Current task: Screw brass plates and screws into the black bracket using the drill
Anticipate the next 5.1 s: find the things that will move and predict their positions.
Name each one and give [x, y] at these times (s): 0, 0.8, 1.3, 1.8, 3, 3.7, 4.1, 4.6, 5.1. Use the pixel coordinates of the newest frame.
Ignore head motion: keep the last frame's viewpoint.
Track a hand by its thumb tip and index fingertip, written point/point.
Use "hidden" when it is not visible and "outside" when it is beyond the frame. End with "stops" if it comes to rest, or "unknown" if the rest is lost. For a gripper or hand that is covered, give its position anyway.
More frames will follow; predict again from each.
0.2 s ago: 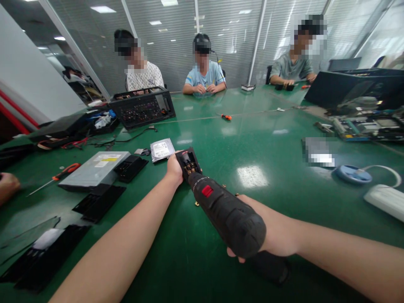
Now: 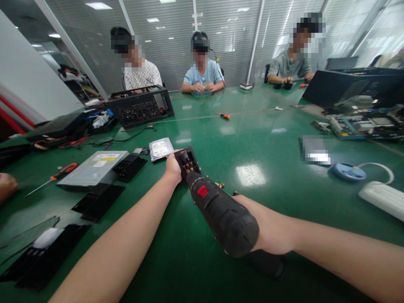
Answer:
black cordless drill: [223, 217] [227, 208] [225, 209] stops
right hand: [226, 262]/[223, 236] [234, 271]/[226, 238] [231, 274]/[225, 236] [234, 277]/[226, 235] [231, 270]/[228, 241] [232, 269]/[227, 241] [232, 271]/[229, 242] [232, 272]/[227, 239] [234, 276]/[226, 239]

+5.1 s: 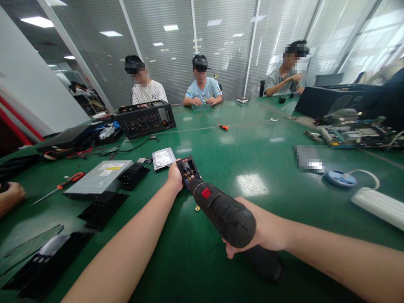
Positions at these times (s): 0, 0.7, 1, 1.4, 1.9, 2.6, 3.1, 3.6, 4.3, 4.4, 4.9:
right hand: [232, 274]/[225, 241] [230, 274]/[224, 237] [231, 273]/[226, 240] [230, 269]/[225, 241] [228, 265]/[224, 242] [229, 266]/[225, 245] [230, 271]/[228, 245] [228, 265]/[227, 244] [228, 266]/[226, 242] [229, 267]/[226, 242] [231, 271]/[226, 241]

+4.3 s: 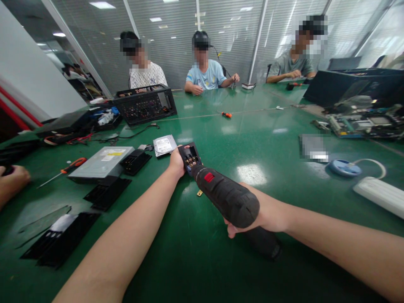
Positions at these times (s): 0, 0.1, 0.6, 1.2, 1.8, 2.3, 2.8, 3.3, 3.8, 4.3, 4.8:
right hand: [230, 244]/[228, 224] [231, 245]/[228, 223] [233, 248]/[228, 222] [232, 247]/[228, 222] [232, 247]/[229, 225] [231, 246]/[226, 223] [230, 246]/[225, 222] [233, 247]/[224, 219] [230, 244]/[225, 219] [232, 249]/[228, 223] [235, 252]/[227, 222]

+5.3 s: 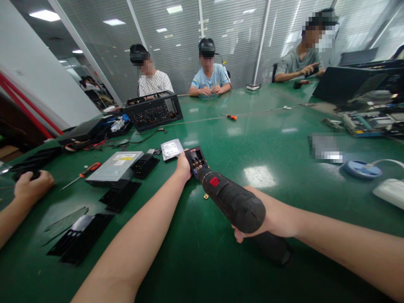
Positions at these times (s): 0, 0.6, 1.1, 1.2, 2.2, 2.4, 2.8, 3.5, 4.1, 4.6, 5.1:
black cordless drill: [234, 202] [234, 201] [233, 201] [233, 201] [231, 201] [231, 201] [231, 202] [232, 201] [232, 202] [244, 190] [242, 192]
right hand: [241, 250]/[235, 226] [238, 248]/[230, 222] [239, 250]/[232, 225] [239, 250]/[234, 226] [241, 254]/[233, 222] [241, 254]/[232, 223] [240, 253]/[233, 223] [240, 253]/[233, 225] [239, 253]/[235, 225] [239, 231]/[226, 205] [229, 219]/[223, 171]

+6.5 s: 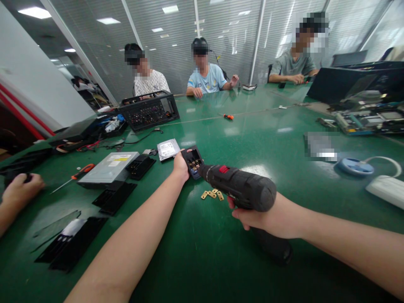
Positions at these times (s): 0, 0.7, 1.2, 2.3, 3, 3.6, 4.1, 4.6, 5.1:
right hand: [236, 220]/[218, 177] [234, 220]/[221, 178] [236, 219]/[221, 182] [234, 219]/[220, 180] [234, 219]/[219, 177] [232, 218]/[219, 178] [232, 219]/[219, 182] [233, 219]/[223, 189] [234, 218]/[225, 190]

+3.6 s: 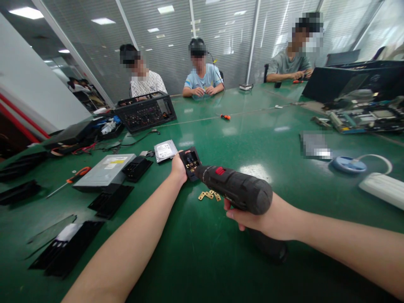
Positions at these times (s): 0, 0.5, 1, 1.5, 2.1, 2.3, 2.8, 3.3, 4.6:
black cordless drill: [240, 190] [240, 190] [240, 190] [239, 190] [239, 190] [239, 190] [239, 191] [238, 192] [231, 198]
right hand: [227, 219]/[216, 179] [228, 220]/[216, 183] [229, 220]/[219, 190] [230, 219]/[221, 191] [231, 218]/[218, 190] [230, 217]/[220, 192] [228, 219]/[228, 209] [227, 221]/[215, 189] [224, 239]/[232, 222]

